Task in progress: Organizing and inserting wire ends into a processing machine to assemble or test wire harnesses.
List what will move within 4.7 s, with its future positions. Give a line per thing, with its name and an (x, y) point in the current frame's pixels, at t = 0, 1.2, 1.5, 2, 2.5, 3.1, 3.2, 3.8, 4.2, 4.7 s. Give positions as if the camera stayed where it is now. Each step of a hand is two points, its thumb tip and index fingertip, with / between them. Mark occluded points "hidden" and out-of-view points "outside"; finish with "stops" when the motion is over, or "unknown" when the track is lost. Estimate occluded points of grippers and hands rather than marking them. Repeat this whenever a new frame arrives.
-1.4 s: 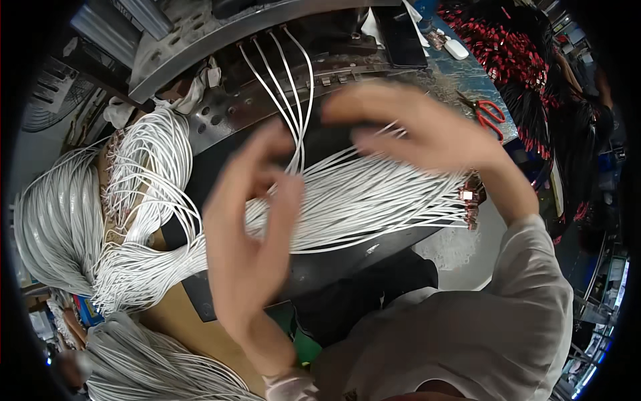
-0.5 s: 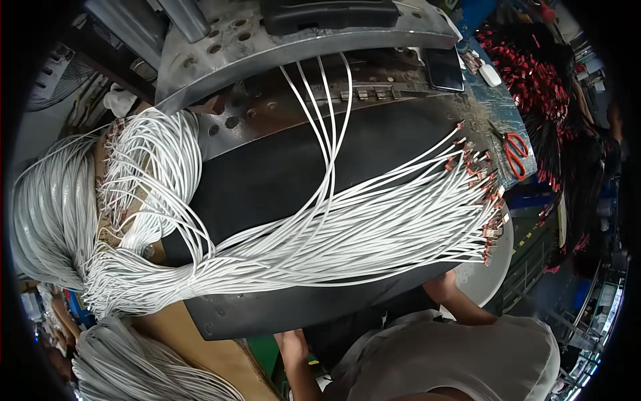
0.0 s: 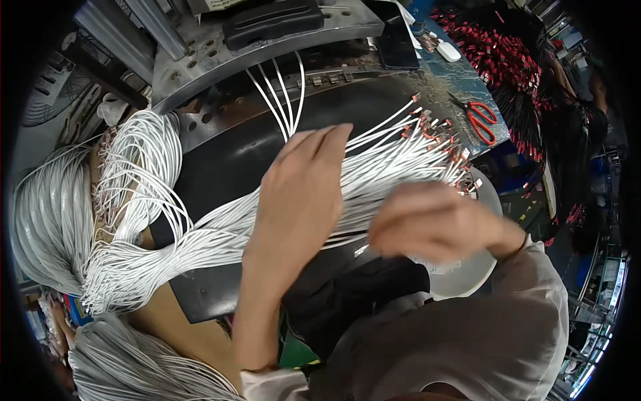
metal connector fixture bar: (329, 77) (329, 77) (329, 77) (329, 77) (318, 80) (321, 86) (324, 88) (317, 106) (329, 101) (323, 115)
set of four white USB cables: hidden (291, 113) (349, 129) (398, 162) (322, 217) (335, 214) (337, 211) (344, 212) (347, 208) (351, 212)
left hand: (334, 167)/(343, 142) (195, 164)/(203, 161) (282, 176)/(285, 177) (433, 148)/(433, 160) (341, 138)/(351, 140) (347, 149)/(344, 141) (347, 148)/(343, 142) (340, 139)/(338, 142) (336, 141)/(339, 144) (340, 141)/(344, 148)
right hand: (393, 246)/(387, 240) (398, 122)/(404, 128) (442, 102)/(445, 112) (406, 98)/(396, 106) (335, 88)/(340, 72) (339, 97)/(334, 109) (341, 94)/(333, 108) (339, 111)/(332, 117) (345, 124)/(342, 117) (346, 137)/(337, 122)

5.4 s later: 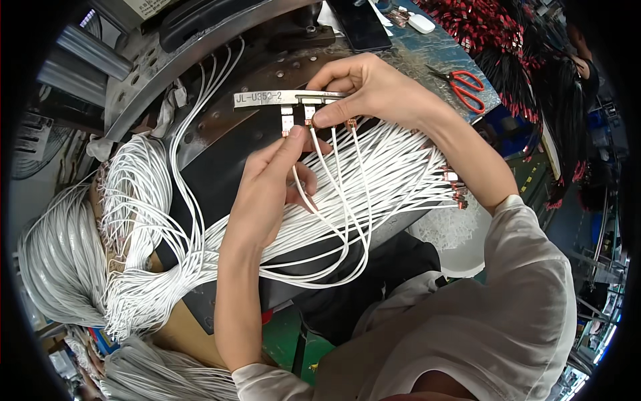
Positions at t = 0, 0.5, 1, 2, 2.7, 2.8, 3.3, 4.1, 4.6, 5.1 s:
metal connector fixture bar: (298, 98) (306, 111) (312, 105) (296, 112) hidden hidden hidden hidden hidden hidden
set of four white USB cables: (176, 150) (176, 150) (186, 131) hidden hidden hidden hidden hidden hidden hidden
set of four white USB cables: (340, 206) (359, 175) (358, 166) (341, 165) (264, 119) (268, 124) (269, 125) (269, 125) (269, 125) (210, 120)
left hand: (296, 123)/(327, 145) (265, 132)/(262, 131) (237, 78)/(235, 62) (376, 176)/(340, 146) (263, 81)/(249, 89) (261, 80)/(247, 89) (303, 157)/(274, 135) (277, 301)/(273, 293) (338, 310)/(338, 296) (233, 167)/(223, 149)
right hand: (317, 124)/(308, 104) (307, 98)/(292, 81) (250, 22)/(244, 11) (350, 87)/(340, 75) (250, 21)/(245, 14) (245, 23)/(241, 15) (306, 126)/(281, 111) (425, 211)/(398, 209) (394, 309)/(380, 302) (378, 103)/(373, 94)

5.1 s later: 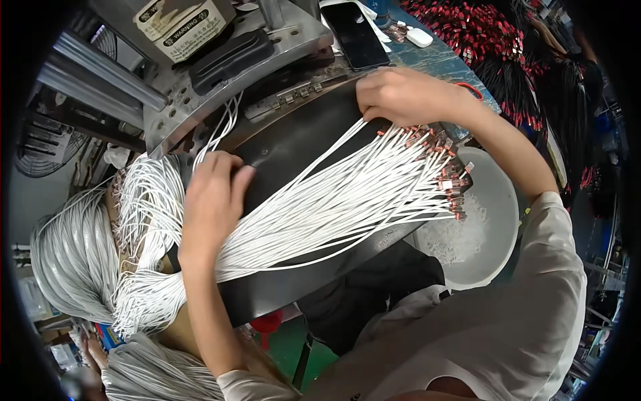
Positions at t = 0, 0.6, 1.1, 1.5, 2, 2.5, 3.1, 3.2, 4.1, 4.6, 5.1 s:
metal connector fixture bar: (292, 96) (292, 96) (292, 96) (292, 96) (292, 96) (292, 101) (282, 113) (290, 107) (289, 124) (300, 125) (308, 113)
set of four white USB cables: (218, 135) (194, 166) (194, 166) (194, 166) (194, 166) (194, 166) (194, 166) (194, 166) (194, 166) (194, 166) (189, 163)
set of four white USB cables: (330, 150) (262, 132) (274, 125) (282, 105) (352, 186) (311, 223) (319, 207) (319, 211) (322, 208) (329, 201) (338, 178)
left hand: (239, 180)/(231, 162) (229, 181)/(226, 175) (241, 175)/(237, 169) (246, 168)/(253, 170) (383, 121)/(391, 128) (307, 158)/(311, 148) (318, 155)/(316, 147) (313, 156)/(313, 151) (291, 142)/(305, 148) (292, 141)/(305, 142) (255, 111)/(249, 93)
right hand: (375, 118)/(371, 110) (329, 162)/(328, 144) (342, 131)/(347, 117) (349, 85)/(356, 90) (327, 68)/(322, 116) (304, 107)/(308, 82) (298, 111)/(303, 127) (303, 108)/(306, 124) (309, 145)/(305, 130) (317, 141)/(311, 126) (293, 49)/(289, 38)

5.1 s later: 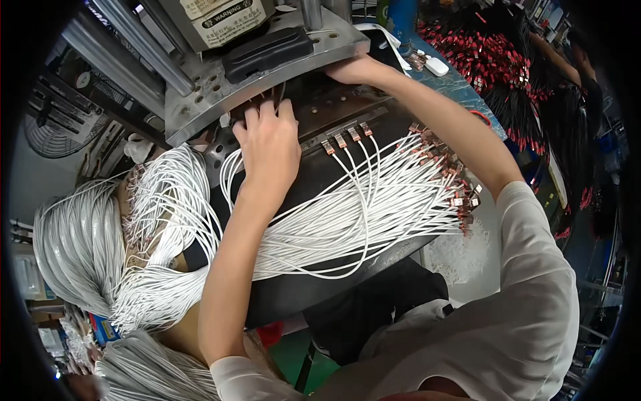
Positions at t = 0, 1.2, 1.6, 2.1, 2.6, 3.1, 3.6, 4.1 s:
metal connector fixture bar: (339, 130) (339, 130) (320, 133) hidden hidden hidden hidden hidden
set of four white USB cables: (366, 190) (366, 190) (348, 170) (293, 151) (279, 131) (257, 153) stops
left hand: (291, 124)/(286, 106) (334, 209)/(314, 186) (388, 178)/(355, 168) (295, 108)/(281, 114) (298, 150)/(278, 137) (297, 319)/(297, 311) (292, 317)/(291, 311) (320, 203)/(325, 178)
right hand: (324, 69)/(321, 59) (393, 117)/(387, 111) (349, 120)/(339, 115) (295, 59)/(290, 47) (353, 160)/(327, 135) (440, 245)/(421, 248) (432, 242)/(410, 247) (361, 223)/(350, 207)

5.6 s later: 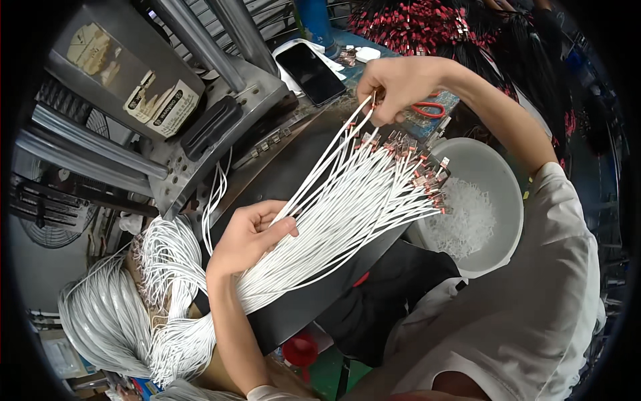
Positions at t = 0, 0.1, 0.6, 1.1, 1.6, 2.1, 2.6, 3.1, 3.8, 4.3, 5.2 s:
metal connector fixture bar: (270, 140) (270, 140) (270, 140) (263, 146) (268, 158) (269, 159) (274, 165) (283, 161) (287, 175) (290, 167) (290, 167)
set of four white USB cables: (213, 200) (213, 200) (213, 200) (213, 200) (213, 200) (213, 200) (213, 200) (213, 200) (213, 200) (201, 215) hidden
set of four white USB cables: (322, 165) (327, 160) (363, 155) (309, 254) (311, 240) (312, 238) (312, 233) (321, 227) (327, 209) stops
left hand: (292, 215)/(298, 210) (308, 204)/(316, 198) (364, 162)/(368, 166) (297, 195)/(308, 194) (297, 192)/(300, 187) (298, 194)/(299, 195) (290, 191)/(289, 200) (301, 206)/(300, 202) (269, 198)/(264, 197) (237, 156)/(233, 147) (295, 250)/(271, 232)
right hand: (374, 124)/(376, 121) (386, 122)/(385, 118) (397, 128)/(384, 123) (281, 148)/(276, 122) (279, 157)/(287, 166) (282, 158)/(286, 168) (287, 165)/(290, 171) (299, 179)/(293, 167) (290, 155)/(272, 141) (235, 102)/(229, 98) (334, 133)/(330, 127)

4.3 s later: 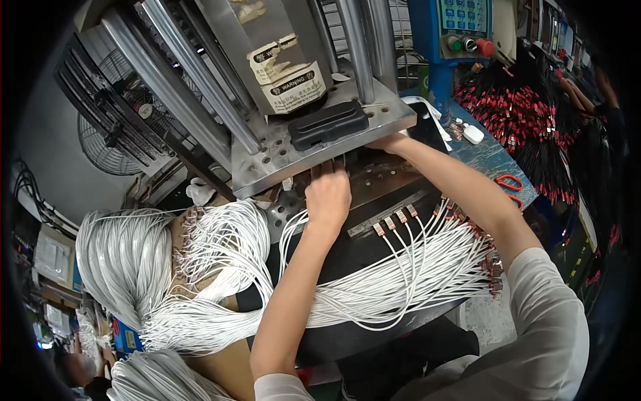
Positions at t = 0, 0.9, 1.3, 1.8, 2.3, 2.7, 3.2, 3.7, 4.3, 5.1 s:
metal connector fixture bar: (389, 214) (389, 214) (373, 216) hidden hidden hidden hidden hidden hidden hidden
set of four white USB cables: (411, 261) (411, 261) (399, 248) (350, 221) (354, 217) stops
left hand: (339, 181)/(338, 172) (373, 288)/(361, 265) (437, 254)/(411, 245) (358, 181)/(345, 184) (384, 264)/(367, 237) (329, 368)/(344, 365) (328, 365)/(329, 359) (382, 273)/(387, 252) (361, 275)/(354, 264) (341, 251)/(337, 244)
right hand: (352, 131)/(347, 125) (438, 199)/(434, 191) (399, 199)/(391, 194) (350, 129)/(347, 122) (421, 258)/(397, 241) (471, 314)/(451, 315) (469, 301)/(447, 303) (423, 341)/(406, 331) (397, 223)/(394, 217) (420, 233)/(423, 222)

